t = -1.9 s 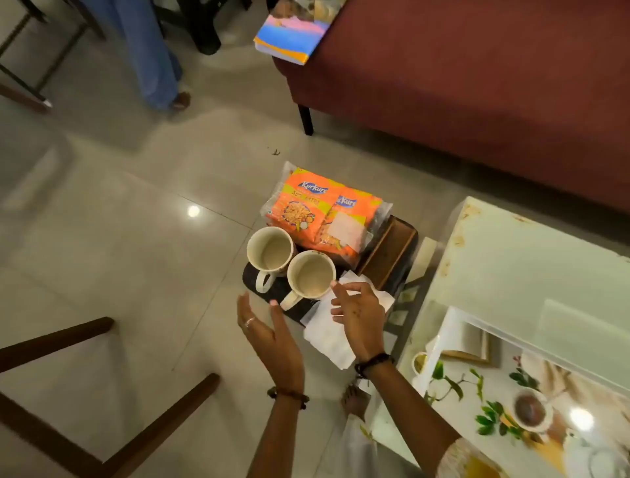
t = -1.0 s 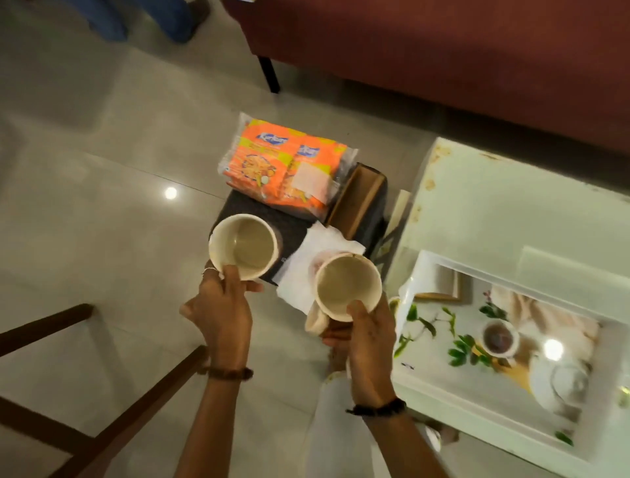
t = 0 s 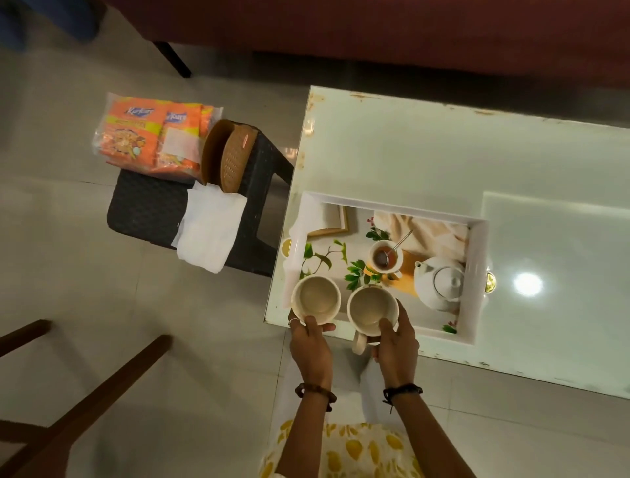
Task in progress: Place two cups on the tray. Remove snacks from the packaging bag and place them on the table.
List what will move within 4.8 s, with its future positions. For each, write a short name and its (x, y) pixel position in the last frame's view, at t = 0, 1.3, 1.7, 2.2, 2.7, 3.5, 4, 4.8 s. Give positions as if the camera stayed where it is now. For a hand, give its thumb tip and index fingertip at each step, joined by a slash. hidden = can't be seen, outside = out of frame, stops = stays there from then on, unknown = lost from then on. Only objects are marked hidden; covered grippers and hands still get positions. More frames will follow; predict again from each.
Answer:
cream patterned mug: (373, 309) (356, 302) stops
clear zip bag with blue seal: (157, 136) (157, 136) (153, 136) (134, 126) (34, 76) (412, 208) (433, 221) (463, 259)
orange Kurkure snack packet: (133, 131) (133, 131) (130, 130) (111, 119) outside (353, 178) (377, 198) (412, 205)
orange Kurkure snack packet: (180, 138) (180, 138) (179, 153) (171, 144) (89, 117) (376, 255) (391, 265) (392, 281)
left hand: (307, 315)/(307, 311) (207, 233)/(195, 222) (133, 150)/(147, 163) (118, 139)/(128, 150) outside/(35, 77) (346, 216)/(340, 202) (371, 233)/(351, 218) (389, 251)/(374, 223)
right hand: (382, 318)/(389, 295) (218, 203)/(228, 171) (146, 114)/(149, 95) (127, 123)/(134, 94) (4, 62)/(26, 48) (507, 181)/(508, 174) (539, 204)/(543, 202) (455, 197)/(449, 184)

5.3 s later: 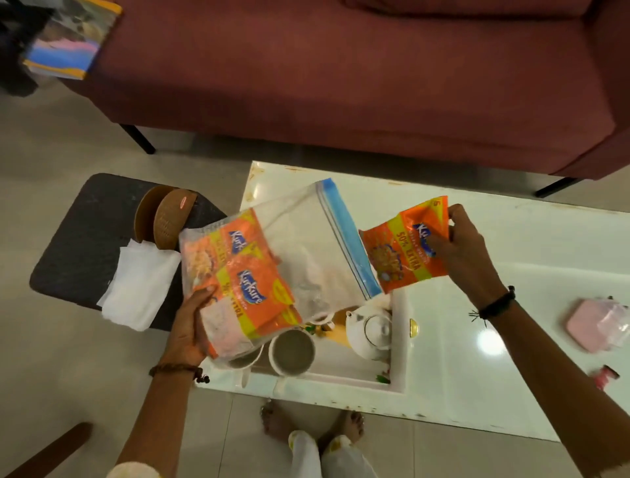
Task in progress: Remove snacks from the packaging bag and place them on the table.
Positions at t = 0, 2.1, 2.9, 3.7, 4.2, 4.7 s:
clear zip bag with blue seal: (279, 268) (322, 273) (315, 302) hidden hidden (330, 290)
orange Kurkure snack packet: (406, 244) hidden (348, 267) stops
orange Kurkure snack packet: (222, 246) (369, 241) (412, 286) (425, 298) stops
orange Kurkure snack packet: (248, 304) (275, 300) (277, 313) hidden hidden (379, 286)
left hand: (217, 287)/(224, 276) (248, 279)/(253, 259) (252, 292)/(260, 285) unknown
right hand: (424, 224)/(429, 219) (401, 240)/(401, 255) (427, 281)/(435, 281) unknown

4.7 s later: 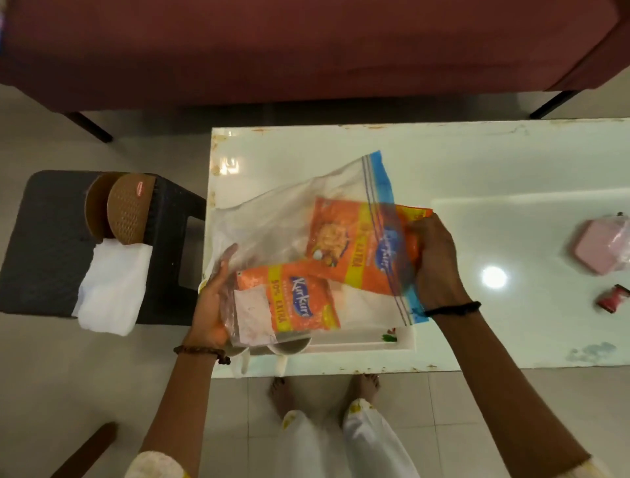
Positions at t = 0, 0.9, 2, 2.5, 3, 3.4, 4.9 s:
clear zip bag with blue seal: (315, 258) (271, 245) (308, 300) (267, 265) (261, 247) (291, 249) (324, 220)
orange Kurkure snack packet: (366, 244) (342, 339) (344, 345) stops
orange Kurkure snack packet: (287, 299) (257, 270) (276, 325) (397, 260) (417, 312) (407, 315) (407, 315)
left hand: (231, 259)/(244, 244) (189, 250)/(217, 236) (232, 258)/(256, 250) (187, 240)/(213, 234) (185, 239)/(210, 225) (214, 247)/(229, 233) (237, 226)/(247, 241)
right hand: (407, 218)/(395, 214) (360, 364)/(361, 353) (339, 304)/(333, 292) (428, 268)/(428, 271) (422, 286)/(412, 279) (397, 277)/(403, 273) (451, 250)/(395, 249)

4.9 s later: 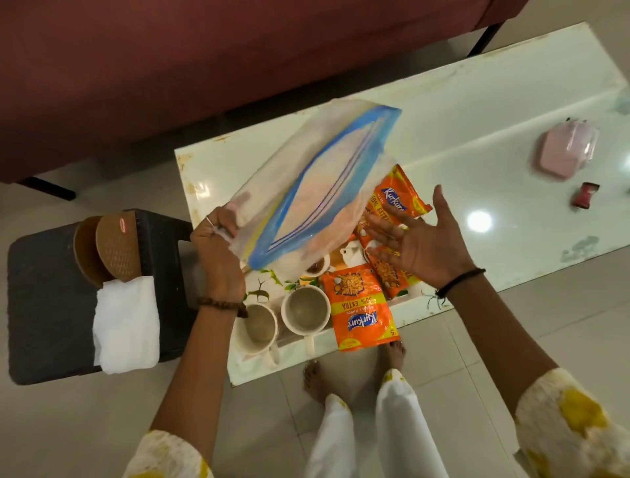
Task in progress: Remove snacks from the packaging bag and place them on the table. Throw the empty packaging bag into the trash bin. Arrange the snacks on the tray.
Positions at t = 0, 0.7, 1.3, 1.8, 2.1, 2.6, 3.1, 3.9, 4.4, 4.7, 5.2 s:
clear zip bag with blue seal: (310, 192) (342, 229) (391, 238) (589, 187) outside outside outside outside outside hidden hidden
orange Kurkure snack packet: (392, 268) (392, 268) (392, 268) (392, 268) (392, 268) (392, 268) (392, 268) (392, 268) (392, 268) (392, 268) (408, 256)
left hand: (231, 224)/(245, 232) (298, 273)/(292, 211) (355, 202)/(376, 200) (566, 143)/(606, 142) outside outside outside outside outside/(627, 173) (523, 279)/(489, 254) (383, 289)/(358, 263)
right hand: (431, 186)/(382, 203) (360, 231)/(361, 220) (430, 213)/(427, 187) outside/(601, 163) outside outside outside outside outside/(628, 163) (516, 246)/(495, 213) (389, 249)/(380, 246)

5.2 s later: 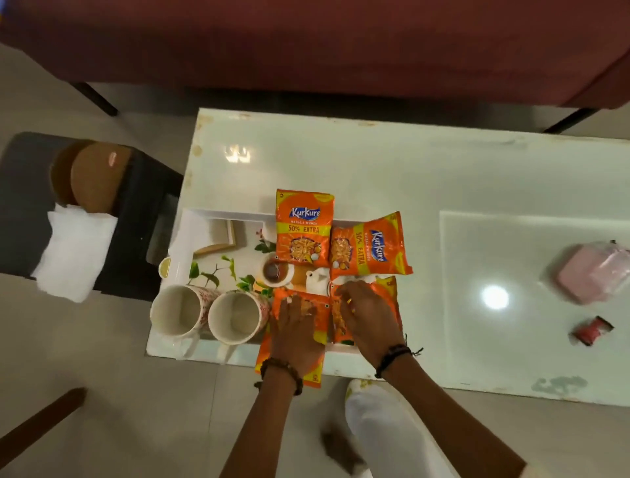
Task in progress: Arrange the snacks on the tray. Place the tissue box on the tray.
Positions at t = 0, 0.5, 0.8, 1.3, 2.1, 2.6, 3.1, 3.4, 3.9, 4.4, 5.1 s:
orange Kurkure snack packet: (293, 337) (293, 328) (298, 323) (300, 332) (300, 332) (302, 345) (290, 343) stops
orange Kurkure snack packet: (366, 309) (371, 314) (374, 315) (378, 323) stops
brown tissue holder: (91, 176) (91, 176) (91, 176) (91, 176) (91, 176) (91, 176) (91, 176) (91, 176) (87, 169) (104, 152) (209, 224)
left hand: (324, 331)/(314, 293) (320, 314)/(304, 282) (321, 311)/(306, 277) (319, 284)/(296, 252) (302, 255)/(289, 223) (304, 323)/(305, 292) (278, 290)/(285, 280) (155, 247)/(158, 229) (67, 178)/(57, 163) (59, 143)/(63, 131) (178, 205)/(193, 199)
right hand: (343, 295)/(337, 288) (317, 314)/(324, 291) (332, 332)/(333, 310) (330, 301)/(326, 282) (325, 264)/(316, 242) (317, 309)/(309, 299) (299, 277)/(286, 271) (168, 246)/(165, 240) (83, 176)/(94, 165) (108, 137)/(112, 111) (229, 242)/(227, 236)

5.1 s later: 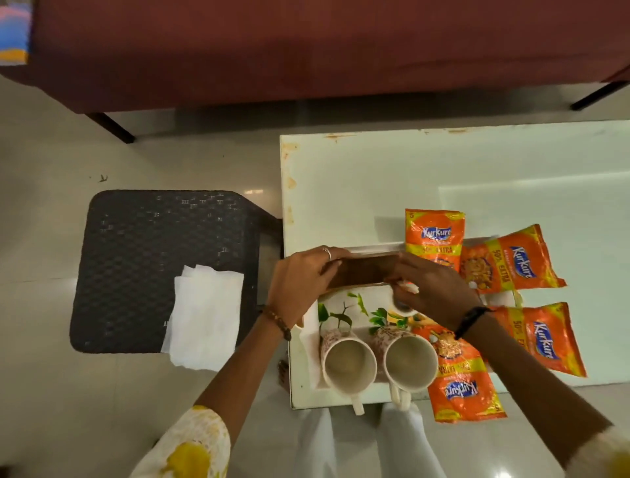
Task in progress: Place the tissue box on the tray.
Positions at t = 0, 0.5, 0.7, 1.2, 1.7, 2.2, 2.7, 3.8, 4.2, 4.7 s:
brown tissue holder: (362, 270) (368, 299) (369, 309) (351, 311) (351, 311) (351, 311) (351, 311) (365, 301) (370, 306) (384, 294)
stack of white tissues: (204, 316) (204, 316) (204, 316) (204, 316) (210, 310) (254, 314) (334, 298) (366, 313) (371, 318) (376, 316)
left hand: (340, 258)/(349, 249) (345, 290)/(356, 282) (347, 306)/(357, 294) (291, 291)/(291, 273) (211, 316)/(187, 306) (265, 304)/(251, 297) (334, 314)/(309, 268) (318, 317)/(333, 284) (323, 315)/(338, 289) (440, 283)/(443, 261)
right hand: (396, 287)/(390, 282) (393, 309)/(386, 303) (402, 320)/(386, 312) (323, 309)/(310, 306) (220, 323)/(240, 325) (275, 321)/(275, 285) (369, 318)/(342, 283) (414, 300)/(388, 279) (417, 305)/(392, 283) (491, 296)/(478, 275)

